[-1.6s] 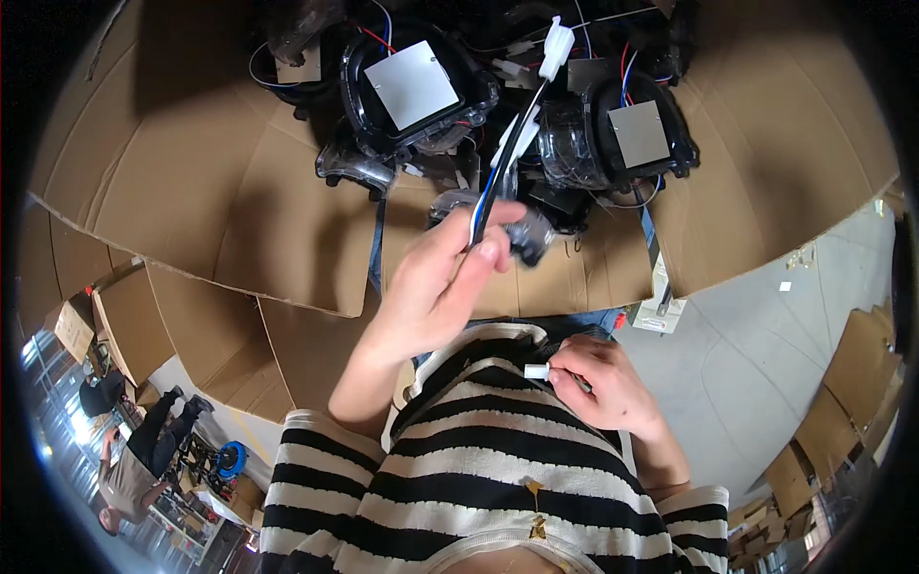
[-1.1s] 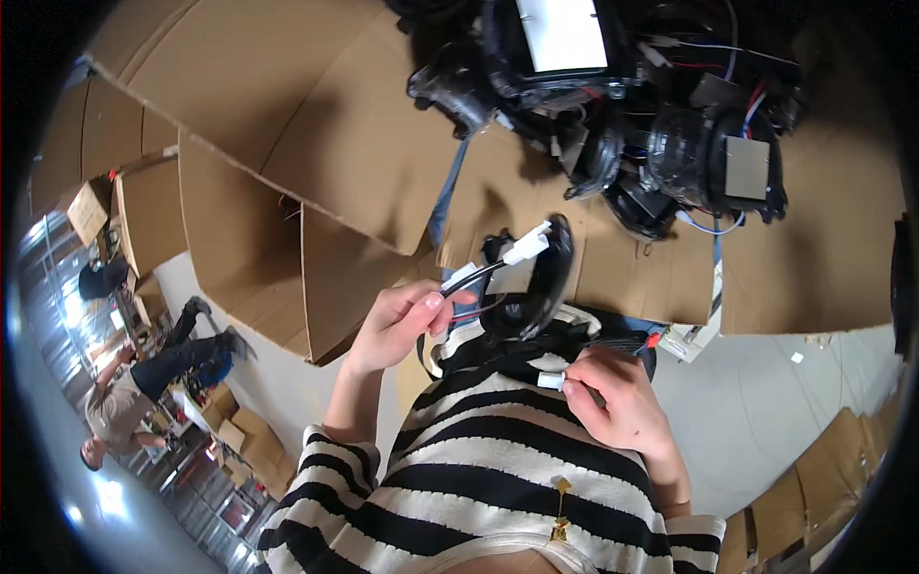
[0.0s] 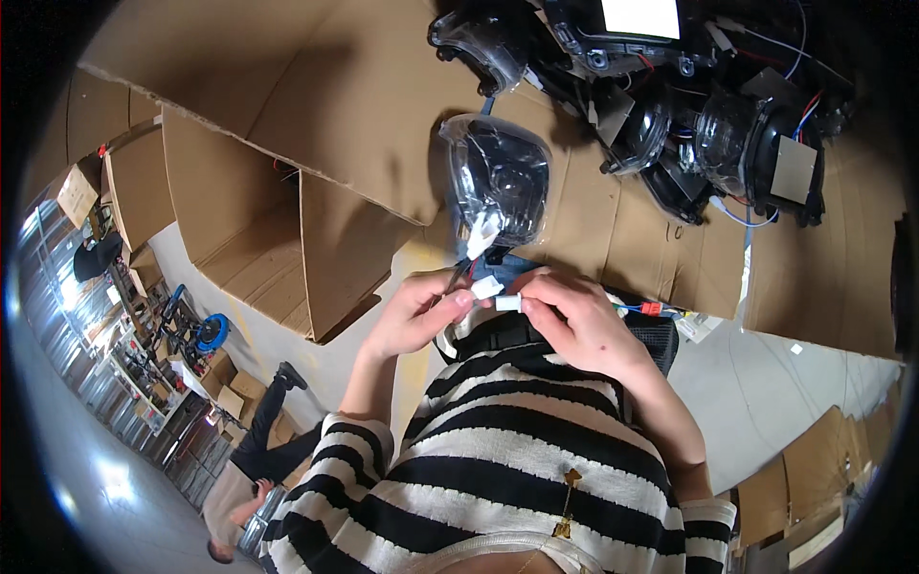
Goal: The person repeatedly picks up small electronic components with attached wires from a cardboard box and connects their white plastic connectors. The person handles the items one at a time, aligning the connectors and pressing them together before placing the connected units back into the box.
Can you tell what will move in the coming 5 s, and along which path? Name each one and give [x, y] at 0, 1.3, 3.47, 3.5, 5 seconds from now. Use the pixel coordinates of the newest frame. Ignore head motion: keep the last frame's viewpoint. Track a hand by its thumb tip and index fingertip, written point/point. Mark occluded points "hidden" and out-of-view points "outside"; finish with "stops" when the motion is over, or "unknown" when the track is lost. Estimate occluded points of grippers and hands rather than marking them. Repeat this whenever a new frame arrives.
white test plug with lead: [508, 303] [546, 319] [620, 322] [619, 322] [631, 313]
black headlight with wires: [495, 181] [527, 193] [236, 244] [249, 229] hidden
black headlight with wires: [632, 26] [632, 26] [632, 26] [632, 26] [618, 197]
left hand: [463, 294]/[477, 300] [503, 309]/[513, 318] [120, 247]/[124, 234] [147, 225]/[154, 216] [595, 172]/[597, 166]
right hand: [528, 308]/[529, 302] [568, 324]/[576, 321] [638, 333]/[639, 331] [638, 332]/[638, 330] [644, 323]/[646, 321]

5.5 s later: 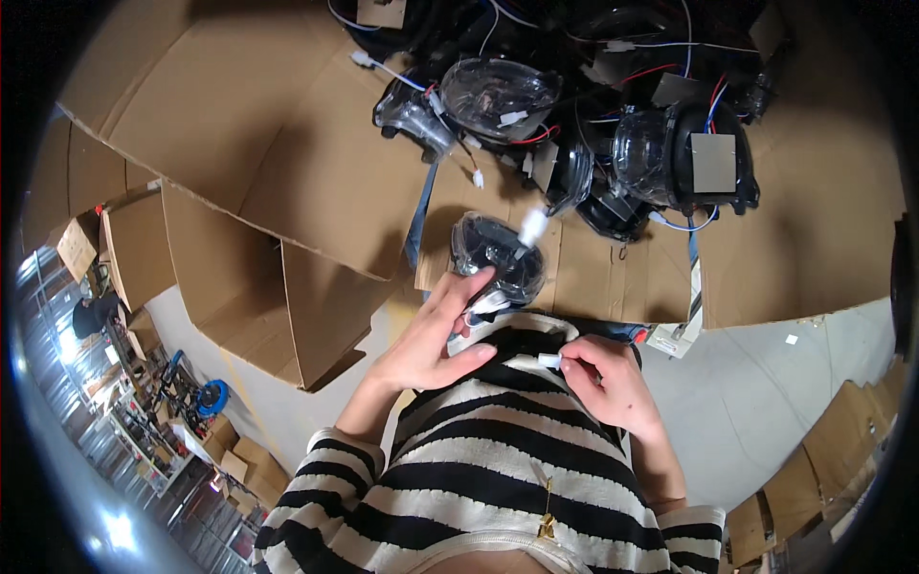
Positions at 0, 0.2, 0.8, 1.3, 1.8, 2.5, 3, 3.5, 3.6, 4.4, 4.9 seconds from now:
white test plug with lead: [550, 360] [531, 368] [518, 359] [519, 379] [598, 347] [560, 360] [602, 341] [566, 341] [568, 340] [565, 343] [544, 348]
black headlight with wires: [498, 258] [496, 263] [500, 258] [506, 254] [504, 243] [505, 244] [395, 305] [248, 243] hidden hidden hidden
black headlight with wires: [563, 172] [563, 172] [563, 172] [563, 172] [563, 172] [563, 172] [563, 172] [563, 172] [563, 172] [562, 174] [510, 238]
left hand: [483, 335]/[491, 277] [476, 346]/[491, 311] [495, 400]/[494, 385] [495, 399]/[481, 385] [468, 343]/[477, 338] [463, 356]/[474, 349] [187, 372]/[200, 372] [242, 249]/[242, 247] [243, 248]/[238, 245] [530, 206]/[523, 191] [446, 326]/[455, 305]
right hand: [565, 367]/[568, 362] [547, 374]/[548, 367] [541, 358]/[539, 350] [544, 380]/[547, 371] [609, 350]/[610, 342] [575, 362]/[582, 359] [619, 342]/[619, 336] [584, 348]/[585, 341] [585, 347]/[587, 340] [583, 350]/[585, 346] [563, 355]/[565, 349]

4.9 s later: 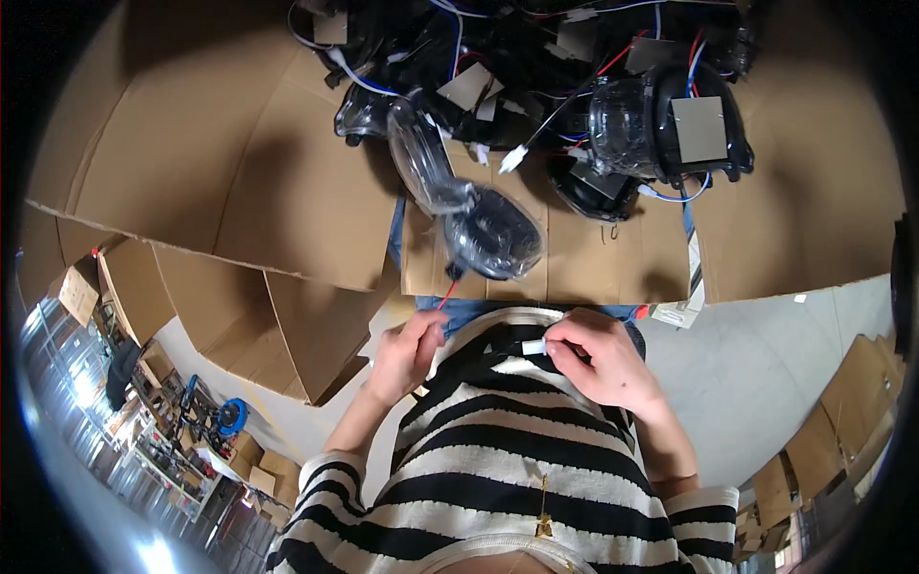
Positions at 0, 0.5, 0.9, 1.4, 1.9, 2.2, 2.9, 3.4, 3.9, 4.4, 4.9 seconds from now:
white test plug with lead: [534, 346] [516, 357] [525, 379] [530, 366] [531, 352] [531, 350] [544, 323] [542, 326] [529, 341] [532, 344] [611, 331]
black headlight with wires: [492, 234] [511, 206] [515, 200] [504, 218] [503, 219] [503, 220] [520, 210] [534, 201] [511, 222] [509, 227] [494, 247]
left hand: [438, 329]/[446, 307] [427, 365]/[459, 348] [479, 353]/[496, 341] [478, 355]/[483, 359] [488, 352]/[486, 360] [498, 348]/[497, 356] [487, 240]/[499, 243] [482, 183]/[493, 189] [492, 303]/[511, 275] [488, 328]/[506, 300] [452, 328]/[463, 296]
right hand: [554, 350]/[555, 345] [536, 359]/[537, 354] [543, 379]/[545, 375] [547, 368]/[549, 362] [548, 360]/[556, 355] [549, 355]/[556, 351] [555, 328]/[554, 321] [556, 330]/[556, 322] [547, 342]/[547, 336] [548, 348]/[549, 344] [619, 337]/[615, 333]

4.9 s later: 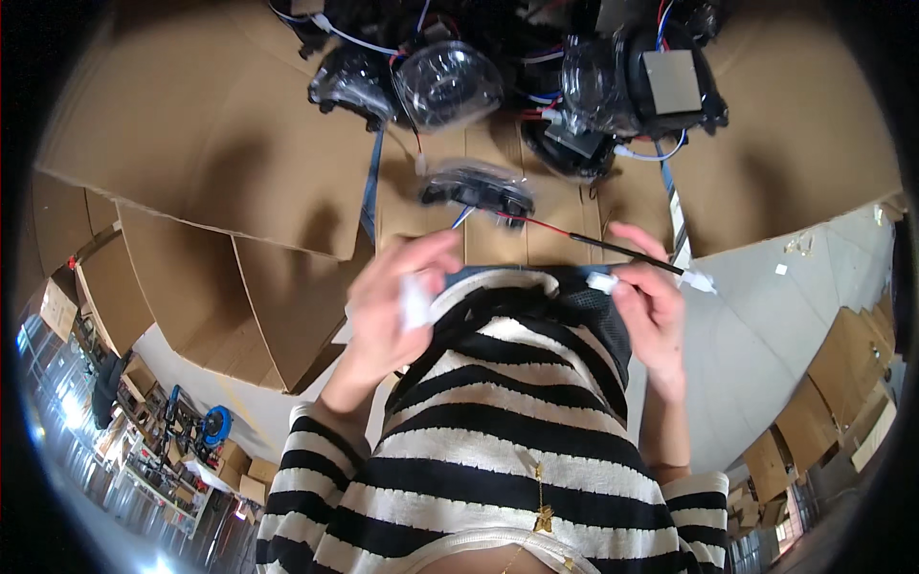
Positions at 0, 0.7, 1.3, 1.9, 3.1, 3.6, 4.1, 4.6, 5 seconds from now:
white test plug with lead: [602, 283] [741, 213] [738, 191] [743, 188] [739, 201] [754, 243] [602, 296] [589, 291] [581, 291]
black headlight with wires: [477, 191] [219, 226] hidden hidden hidden hidden hidden hidden hidden
black headlight with wires: [448, 86] [448, 86] [448, 86] [448, 86] [448, 86] [448, 86] [475, 97] [477, 116] [481, 117]
large cardboard box of headlights: [510, 75] [510, 75] [507, 23] [526, 31] [531, 26] [526, 35] stops
left hand: [434, 278]/[445, 241] [165, 224]/[173, 212] [246, 173]/[240, 152] [244, 162]/[244, 145] [241, 170]/[244, 160] [400, 111]/[389, 95] [460, 121]/[458, 89] [437, 187]/[434, 160] [418, 168]/[415, 151]
right hand: [611, 289]/[607, 285] [753, 225]/[748, 221] [750, 203]/[749, 197] [754, 199]/[752, 193] [751, 212]/[750, 210] [755, 254]/[754, 253] [619, 305]/[620, 301] [606, 298]/[609, 295] [601, 298]/[602, 295]

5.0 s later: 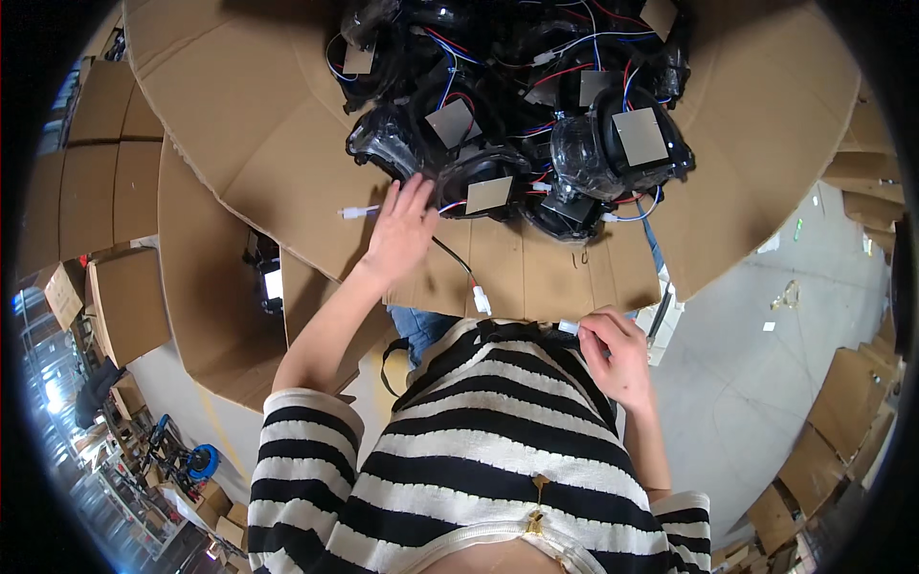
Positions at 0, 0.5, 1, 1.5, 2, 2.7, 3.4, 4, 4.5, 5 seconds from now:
white test plug with lead: [569, 327] [566, 326] [576, 361] [591, 342] [609, 315] [598, 344] [620, 304] [551, 409] [539, 392] [542, 381]
black headlight with wires: [485, 185] [493, 188] [513, 224] [523, 260] [515, 244] [509, 239] [510, 232] [210, 250] hidden hidden
left hand: [431, 226]/[429, 211] [451, 225]/[472, 213] [518, 249]/[528, 251] [541, 324]/[548, 325] [553, 301]/[560, 297] [529, 303]/[543, 295] [536, 286]/[546, 280] [128, 258]/[130, 248] [435, 125]/[421, 106] [467, 113]/[467, 101]
right hand: [587, 333]/[587, 329] [583, 333]/[584, 329] [588, 363]/[589, 359] [601, 348]/[603, 345] [622, 314]/[620, 312] [612, 345]/[618, 335] [634, 308]/[638, 306] [570, 408]/[568, 399] [558, 390]/[558, 382] [559, 385]/[558, 374]

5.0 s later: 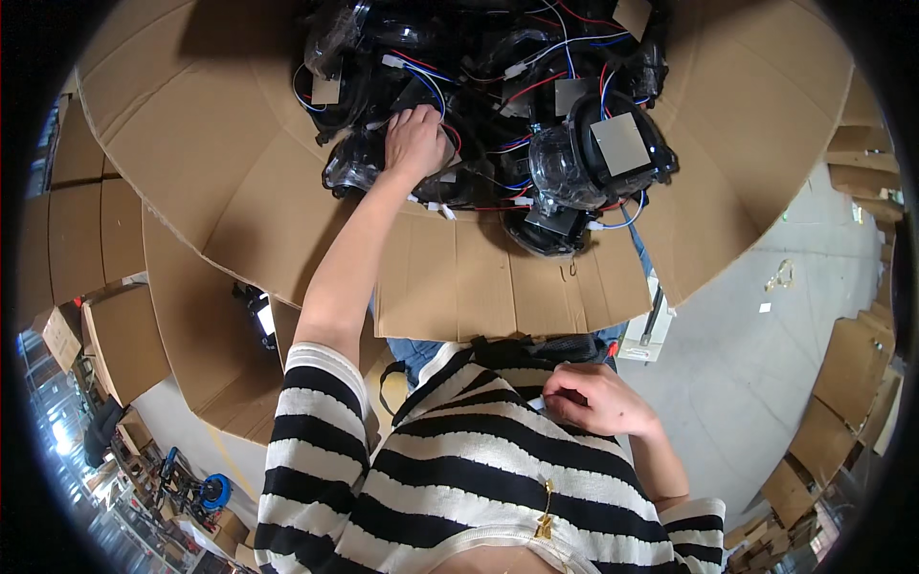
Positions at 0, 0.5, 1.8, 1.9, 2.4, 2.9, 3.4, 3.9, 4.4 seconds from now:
white test plug with lead: [537, 403] [528, 401] [552, 377] [565, 371] [571, 362] [576, 341] [579, 324] [570, 323] [614, 379]
black headlight with wires: [438, 143] [460, 157] [494, 220] [494, 268] [514, 277] [492, 280] [504, 267] stops
left hand: [441, 132]/[439, 120] [445, 134]/[452, 133] [488, 188]/[498, 162] [494, 233]/[506, 212] [517, 358]/[509, 370] [527, 327]/[524, 347] [534, 311]/[528, 327] [533, 317]/[535, 327] [509, 327]/[516, 323]
right hand: [555, 405]/[553, 395] [547, 402]/[545, 394] [567, 377]/[568, 372] [580, 371]/[581, 366] [588, 362]/[590, 360] [593, 347]/[602, 344] [596, 338]/[604, 332] [591, 338]/[594, 334] [626, 384]/[628, 383]

